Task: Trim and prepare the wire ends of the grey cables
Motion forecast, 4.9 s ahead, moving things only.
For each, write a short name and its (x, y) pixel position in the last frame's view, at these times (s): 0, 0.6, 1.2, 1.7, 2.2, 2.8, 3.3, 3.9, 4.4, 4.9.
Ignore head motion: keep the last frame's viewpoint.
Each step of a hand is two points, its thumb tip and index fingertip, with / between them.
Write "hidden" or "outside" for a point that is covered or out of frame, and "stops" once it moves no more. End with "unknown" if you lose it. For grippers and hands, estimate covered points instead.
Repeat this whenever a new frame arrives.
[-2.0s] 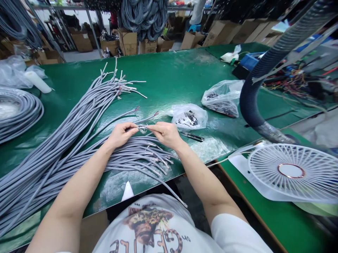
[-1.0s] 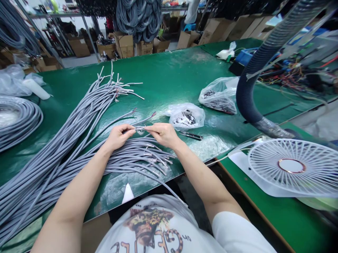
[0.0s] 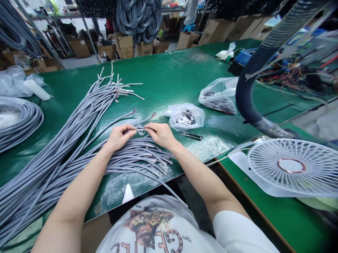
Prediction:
right hand: (145, 129)/(142, 130) (154, 121)/(150, 121) (151, 131)/(146, 131) (148, 132)/(144, 133) (148, 134)/(146, 135) (150, 131)/(146, 132) (149, 131)/(145, 132) (147, 131)/(144, 132) (147, 132)/(145, 133) (148, 128)/(149, 125)

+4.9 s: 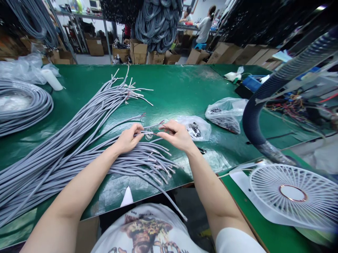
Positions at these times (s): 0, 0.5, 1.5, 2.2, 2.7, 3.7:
grey cable with stripped end: (142, 132) (141, 132) (137, 128) (132, 125) (132, 121) (133, 121)
left hand: (142, 135)/(143, 131) (143, 137)/(142, 131) (138, 129)/(138, 117) (137, 126)/(140, 123) (134, 123)/(136, 121) (136, 123)/(137, 121)
right hand: (157, 134)/(158, 131) (151, 134)/(148, 137) (136, 125)/(138, 133) (134, 125)/(134, 126) (136, 125)/(135, 130) (140, 124)/(139, 129)

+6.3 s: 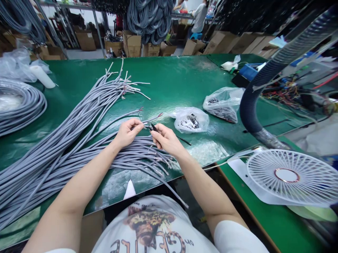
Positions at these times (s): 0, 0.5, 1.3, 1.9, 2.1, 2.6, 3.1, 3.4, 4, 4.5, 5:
black thread snips: (155, 130) (155, 130) (151, 127) (157, 128) (158, 130) (154, 133) (158, 124) (156, 125) (158, 124) (152, 133) (154, 116)
left hand: (145, 125)/(142, 128) (145, 127)/(142, 129) (145, 125)/(141, 129) (145, 127)/(142, 131) (146, 128)/(143, 132) (146, 132)/(144, 136) (143, 126)/(142, 130) (143, 126)/(141, 130) (144, 125)/(142, 130) (146, 127)/(142, 134) (141, 125)/(143, 123)
right hand: (151, 131)/(154, 134) (150, 132)/(154, 135) (148, 127)/(151, 131) (151, 131)/(154, 132) (153, 131)/(150, 128) (155, 133)/(152, 133) (150, 128)/(147, 126) (147, 126)/(145, 127) (150, 125)/(147, 123) (152, 131)/(148, 132) (144, 121)/(147, 124)

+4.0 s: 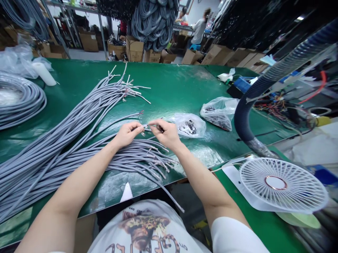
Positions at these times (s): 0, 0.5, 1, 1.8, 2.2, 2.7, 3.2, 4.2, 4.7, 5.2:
black thread snips: (159, 128) (152, 136) (155, 120) (149, 125) (148, 118) (150, 131) (154, 157) (148, 163) (148, 151) (198, 126)
grey cable with stripped end: (142, 127) (142, 129) (139, 126) (140, 129) (138, 129) (140, 134) (157, 132) stops
left hand: (145, 128)/(143, 132) (146, 130)/(142, 137) (142, 128)/(144, 126) (143, 132)/(142, 135) (141, 132)/(141, 135) (143, 142)/(140, 144) (141, 157)/(137, 158) (141, 158)/(138, 161) (142, 157)/(138, 158) (144, 163)/(144, 160)
right hand: (151, 128)/(147, 126) (152, 134)/(148, 135) (145, 124)/(147, 127) (144, 129)/(146, 131) (139, 122)/(144, 125) (139, 135)/(145, 138) (148, 159)/(144, 157) (144, 163)/(138, 162) (140, 157)/(141, 154) (194, 126)/(193, 130)

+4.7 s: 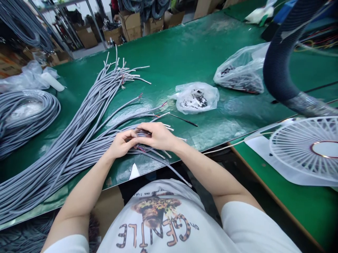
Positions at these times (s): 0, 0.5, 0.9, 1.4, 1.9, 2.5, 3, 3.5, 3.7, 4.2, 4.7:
black thread snips: (144, 133) (203, 96) (171, 118) (136, 125) (135, 118) (134, 118) (135, 116) (132, 122) (131, 118) (129, 119) (132, 129)
grey cable with stripped end: (134, 140) (141, 142) (134, 134) (122, 132) (120, 129) (119, 128) (122, 133) (120, 132) (121, 132) (123, 132) (124, 132)
left hand: (139, 140)/(137, 142) (143, 145)/(142, 142) (136, 133)/(136, 131) (127, 130)/(126, 131) (123, 129)/(123, 129) (118, 128)/(117, 128) (123, 136)/(123, 133) (127, 135)/(126, 128) (127, 136)/(126, 123) (125, 132)/(127, 127) (128, 133)/(130, 130)
right hand: (136, 140)/(138, 137) (198, 98)/(198, 102) (166, 114)/(165, 114) (126, 129)/(126, 130) (123, 125)/(126, 127) (122, 125)/(125, 126) (123, 124)/(127, 124) (121, 129)/(124, 131) (120, 126)/(124, 127) (121, 126)/(126, 128) (134, 131)/(127, 126)

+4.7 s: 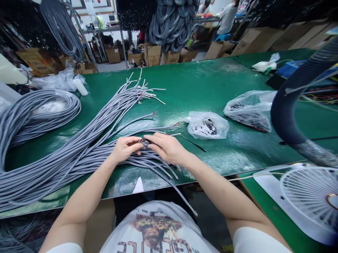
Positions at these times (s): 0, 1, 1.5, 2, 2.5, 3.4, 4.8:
black thread snips: (148, 142) (151, 146) (152, 148) (153, 149) (154, 150) (217, 128) (152, 141)
grey cable with stripped end: (139, 143) (143, 146) (143, 148) (144, 148) (144, 147) (146, 154) (141, 143)
left hand: (144, 145)/(145, 143) (148, 152)/(146, 151) (147, 155)/(146, 151) (146, 147)/(146, 148) (147, 144)/(146, 148) (149, 156)/(151, 153) (144, 143)/(143, 144)
right hand: (150, 145)/(144, 138) (149, 149)/(149, 147) (149, 150)/(146, 148) (147, 152)/(147, 151) (148, 153)/(150, 157) (205, 129)/(209, 126) (151, 145)/(145, 140)

